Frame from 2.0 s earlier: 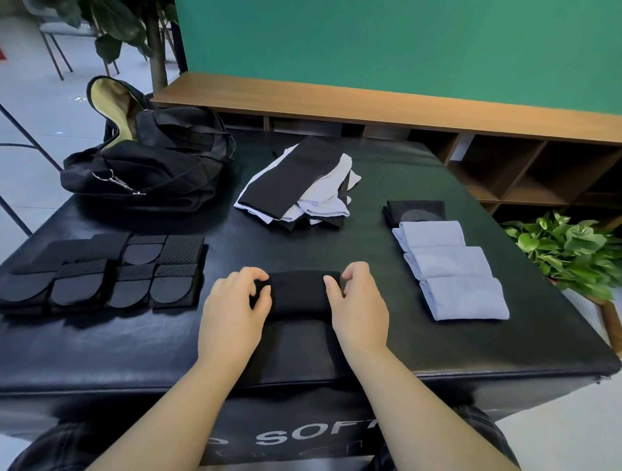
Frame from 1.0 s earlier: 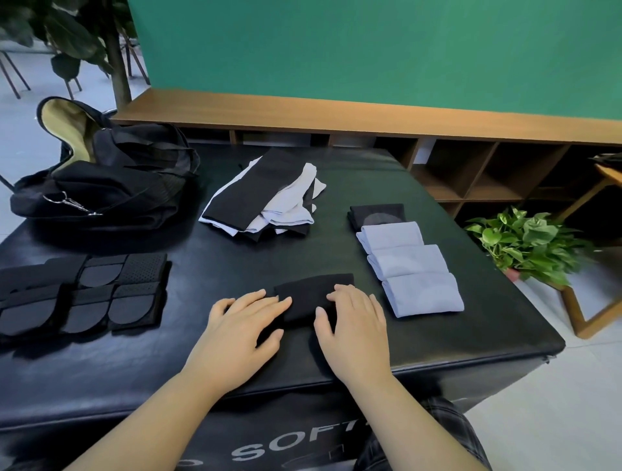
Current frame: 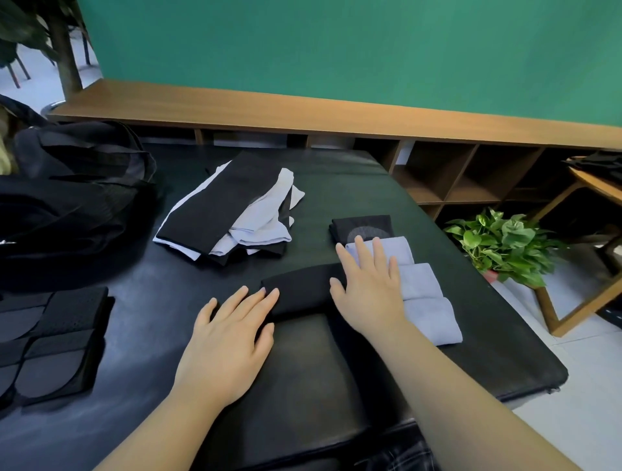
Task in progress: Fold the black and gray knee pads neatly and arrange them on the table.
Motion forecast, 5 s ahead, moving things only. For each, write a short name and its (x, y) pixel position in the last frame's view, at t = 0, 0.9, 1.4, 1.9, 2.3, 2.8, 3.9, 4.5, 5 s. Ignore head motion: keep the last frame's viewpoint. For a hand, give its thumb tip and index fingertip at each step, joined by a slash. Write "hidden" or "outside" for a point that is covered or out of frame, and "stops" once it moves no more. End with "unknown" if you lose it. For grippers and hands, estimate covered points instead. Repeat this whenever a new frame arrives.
black knee pad: (303, 290) (303, 290) (303, 290) (290, 290) (309, 281) (324, 244) (338, 237) stops
black knee pad with gray ring: (220, 202) (220, 202) (220, 202) (220, 202) (220, 202) (220, 202) (220, 202) (223, 201) (219, 267)
folded black knee pad with gray arc: (362, 228) (362, 228) (372, 227) (394, 232) stops
folded gray knee pad: (383, 251) (413, 254) (408, 257) stops
folded gray knee pad: (416, 282) (443, 287) (431, 288) stops
folded gray knee pad: (431, 320) (465, 324) (451, 329) stops
left hand: (266, 321)/(275, 283) (267, 321)/(275, 284) (266, 324)/(271, 295) (266, 324)/(271, 295) (268, 321)/(271, 289) (267, 320)/(273, 288) (239, 277)/(228, 237) (229, 281)/(220, 242) (199, 365)/(230, 336)
right hand: (335, 274)/(340, 240) (367, 266)/(362, 244) (352, 243)/(343, 229) (299, 282)/(295, 267) (325, 316)/(298, 283) (347, 258)/(313, 235) (302, 296)/(307, 267) (307, 294)/(304, 266) (295, 318)/(291, 288)

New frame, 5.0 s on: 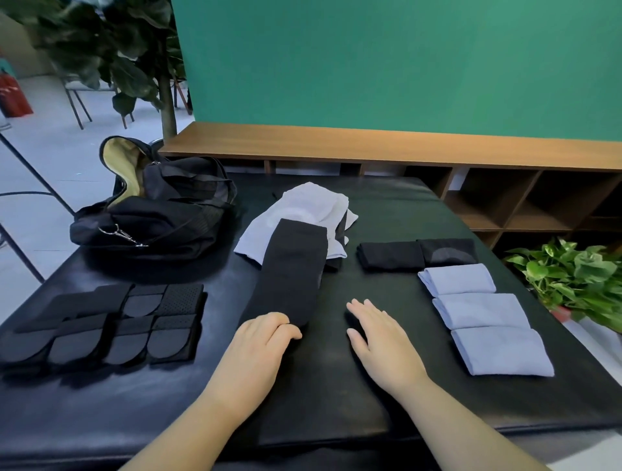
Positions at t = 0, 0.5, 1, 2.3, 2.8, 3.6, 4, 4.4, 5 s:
black knee pad with gray ring: (290, 274) (292, 313) (300, 331) (303, 324) (309, 338) (312, 336) (320, 329) (321, 333) (304, 348)
left hand: (270, 354)/(297, 331) (308, 390)/(325, 364) (280, 401)/(290, 383) (277, 382)/(293, 371) (279, 377)/(279, 366) (294, 405)/(301, 390) (290, 381)/(278, 344) (284, 358)/(272, 335) (288, 374)/(281, 357)
right hand: (350, 325)/(346, 298) (330, 370)/(314, 343) (341, 375)/(329, 365) (345, 371)/(328, 350) (332, 373)/(318, 364) (346, 348)/(351, 322) (343, 364)/(334, 368) (355, 349)/(347, 336) (357, 347)/(345, 344)

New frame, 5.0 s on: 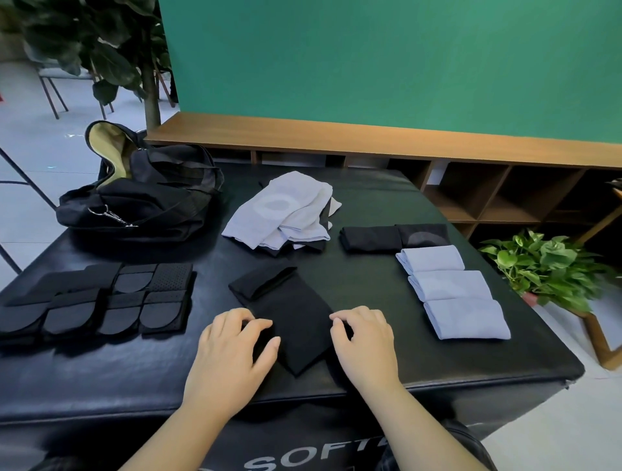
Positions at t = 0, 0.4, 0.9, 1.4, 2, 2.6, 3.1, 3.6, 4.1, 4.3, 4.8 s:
black knee pad with gray ring: (290, 317) (288, 324) (284, 319) (284, 307) (285, 307) (285, 309) (289, 313) (289, 309) (291, 301) (290, 301) (293, 306)
left hand: (275, 339)/(268, 328) (289, 385)/(285, 335) (290, 376)/(279, 331) (262, 325)/(241, 293) (269, 341)/(276, 321) (265, 346)/(263, 339) (266, 338)/(263, 302) (275, 330)/(255, 287) (265, 287)/(240, 276) (264, 286)/(241, 278) (265, 298)/(257, 292)
right hand: (338, 317)/(328, 316) (329, 346)/(313, 350) (319, 347)/(307, 338) (320, 315)/(323, 329) (322, 314)/(311, 300) (315, 340)/(305, 308) (307, 337)/(315, 318) (310, 325)/(312, 305) (319, 293)/(322, 307) (318, 290)/(327, 311) (325, 312)/(316, 301)

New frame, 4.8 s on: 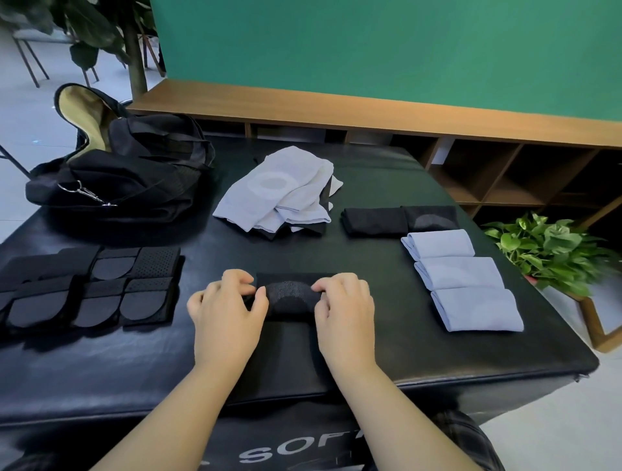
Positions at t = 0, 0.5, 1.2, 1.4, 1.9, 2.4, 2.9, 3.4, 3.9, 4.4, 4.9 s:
black knee pad with gray ring: (291, 295) (319, 285) (369, 249) (375, 246) (383, 243) stops
gray knee pad with ring: (270, 185) (270, 185) (270, 185) (270, 185) (270, 185) (270, 185) (270, 185) (268, 188) (254, 242) (260, 269) (263, 277)
left hand: (259, 287)/(251, 280) (286, 307)/(295, 281) (290, 307)/(296, 273) (292, 307)/(295, 272) (292, 277)/(280, 244) (273, 239)/(263, 212) (270, 250)/(259, 218) (267, 249)/(254, 223) (243, 311)/(278, 284) (282, 331)/(298, 305) (235, 349)/(254, 327)
right hand: (325, 301)/(316, 290) (308, 309)/(322, 293) (354, 261)/(382, 239) (362, 255)/(389, 235) (348, 261)/(365, 230) (351, 262)/(355, 234) (351, 264)/(353, 237) (353, 262)/(353, 240) (347, 279)/(353, 255) (302, 339)/(285, 296) (298, 339)/(287, 320)

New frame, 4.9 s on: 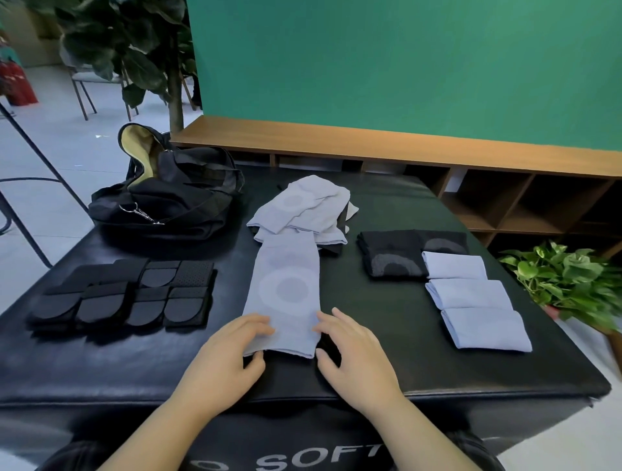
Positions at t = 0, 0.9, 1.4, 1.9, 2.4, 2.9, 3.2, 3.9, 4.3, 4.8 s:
gray knee pad with ring: (286, 289) (295, 302) (295, 301) (298, 302) (310, 311) (309, 306) (315, 300) (308, 310) (307, 319) (303, 322)
left hand: (260, 353)/(278, 333) (264, 326)/(258, 306) (250, 344)/(264, 328) (267, 338)/(276, 335) (281, 335)/(268, 297) (276, 346)/(279, 339) (268, 337)/(266, 315) (283, 348)/(285, 330) (283, 336)/(271, 298) (300, 377)/(295, 341)
right hand: (317, 346)/(307, 329) (331, 323)/(332, 339) (332, 320)/(342, 335) (331, 331)/(319, 321) (319, 345)/(299, 338) (346, 314)/(344, 291) (352, 322)/(346, 315) (350, 318)/(343, 310) (349, 328)/(343, 339) (347, 358)/(318, 339)

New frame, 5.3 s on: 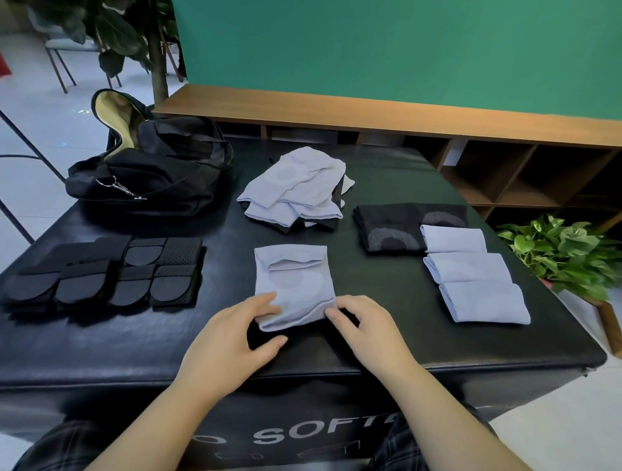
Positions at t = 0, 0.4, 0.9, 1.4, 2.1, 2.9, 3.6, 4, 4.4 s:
gray knee pad with ring: (294, 286) (293, 280) (292, 280) (293, 279) (298, 292) (297, 291) (297, 286) (309, 287) (347, 277)
left hand: (288, 338)/(278, 288) (268, 297)/(245, 269) (259, 293)/(265, 284) (264, 307)/(267, 281) (266, 309)/(270, 281) (272, 286)/(247, 253) (260, 274)/(251, 277) (278, 287)/(279, 282) (299, 298)/(322, 278)
right hand: (328, 308)/(325, 316) (327, 286)/(331, 304) (326, 282)/(330, 289) (317, 307)/(316, 282) (325, 310)/(329, 315) (324, 294)/(334, 307) (332, 274)/(343, 283) (331, 295)/(324, 292) (322, 300)/(327, 284)

